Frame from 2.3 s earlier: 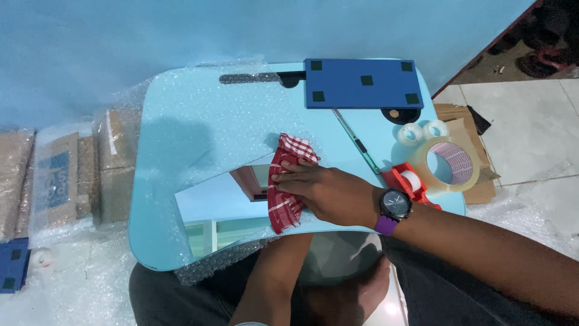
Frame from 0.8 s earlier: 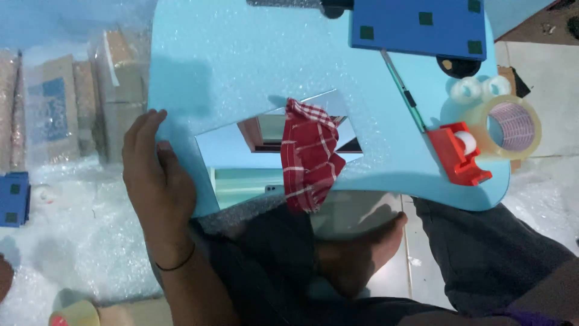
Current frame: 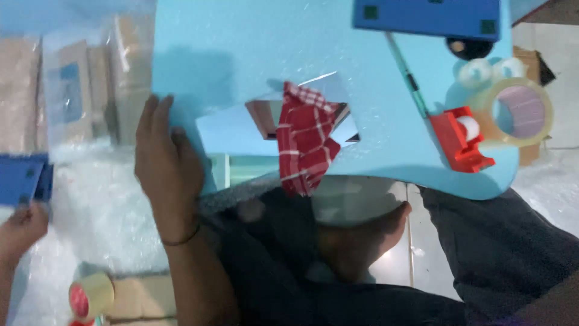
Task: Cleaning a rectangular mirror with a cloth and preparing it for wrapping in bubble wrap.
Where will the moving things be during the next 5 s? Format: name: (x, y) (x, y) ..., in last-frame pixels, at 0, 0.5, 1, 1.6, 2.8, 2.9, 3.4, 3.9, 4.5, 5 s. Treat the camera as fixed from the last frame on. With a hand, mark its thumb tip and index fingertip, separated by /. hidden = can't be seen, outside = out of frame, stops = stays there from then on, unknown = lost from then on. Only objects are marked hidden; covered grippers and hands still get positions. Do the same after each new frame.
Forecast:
red and white checkered cloth: (306, 138) (295, 143) (259, 152) (222, 172) (230, 151) (232, 153) (342, 131) (430, 72) stops
left hand: (173, 137)/(165, 97) (172, 136)/(166, 111) (172, 133)/(165, 110) (170, 133)/(165, 110) (171, 135)/(167, 111) (172, 135)/(168, 112) (165, 134)/(159, 112) (193, 173)/(192, 154) (197, 185)/(198, 157) (197, 187)/(195, 165)
right hand: (261, 301)/(246, 281) (284, 148)/(272, 111) (251, 157)/(237, 116) (230, 176)/(202, 159) (227, 142)/(200, 118) (225, 144)/(199, 117) (350, 134)/(315, 96) (359, 100)/(351, 99) (348, 106)/(344, 94) (352, 109)/(356, 79)

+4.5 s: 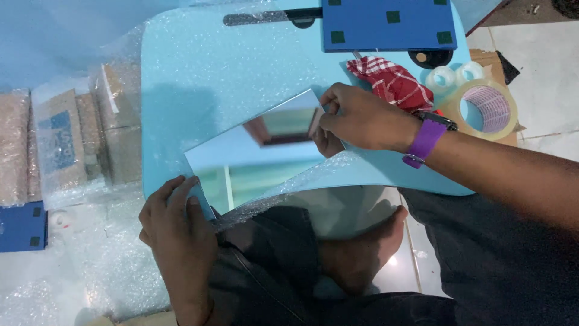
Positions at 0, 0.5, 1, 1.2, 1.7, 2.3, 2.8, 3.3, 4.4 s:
rectangular mirror with blue back: (264, 154) (258, 149) (249, 148) (245, 149) (249, 148) (247, 140) (256, 143) (255, 152) (264, 111)
left hand: (197, 208)/(196, 182) (197, 210)/(194, 189) (194, 212)/(183, 188) (194, 213)/(181, 188) (187, 216)/(179, 186) (186, 213)/(168, 172) (194, 212)/(181, 172) (219, 233)/(196, 175) (192, 234)/(159, 202)
right hand: (329, 122)/(325, 113) (331, 125)/(334, 98) (320, 134)/(322, 103) (314, 137)/(320, 100) (318, 147)/(327, 93) (324, 151)/(326, 98) (321, 179)/(319, 106) (331, 172)/(322, 71) (359, 155)/(350, 46)

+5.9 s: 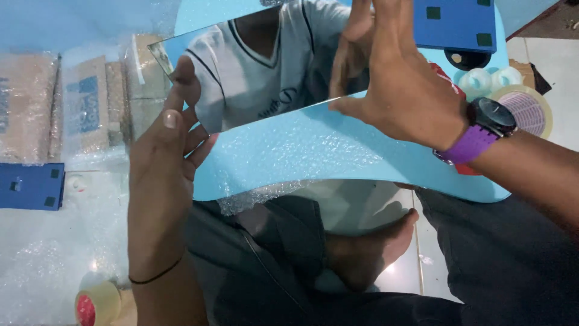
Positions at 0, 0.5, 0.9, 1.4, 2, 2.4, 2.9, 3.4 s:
rectangular mirror with blue back: (262, 63) (276, 66) (272, 79) (273, 81) (269, 79) (272, 83) (274, 94) (283, 122)
left hand: (170, 117)/(189, 86) (179, 123)/(198, 72) (191, 132)/(181, 86) (201, 141)/(183, 97) (213, 146)/(183, 94) (218, 147)/(187, 103) (217, 155)/(191, 116) (237, 179)/(206, 140)
right hand: (341, 99)/outside (419, 19)/outside (395, 30)/(355, 43) (386, 26)/(347, 52) (374, 33)/(338, 48) (372, 39)/(334, 49) (374, 58)/(341, 54) (379, 109)/(358, 89)

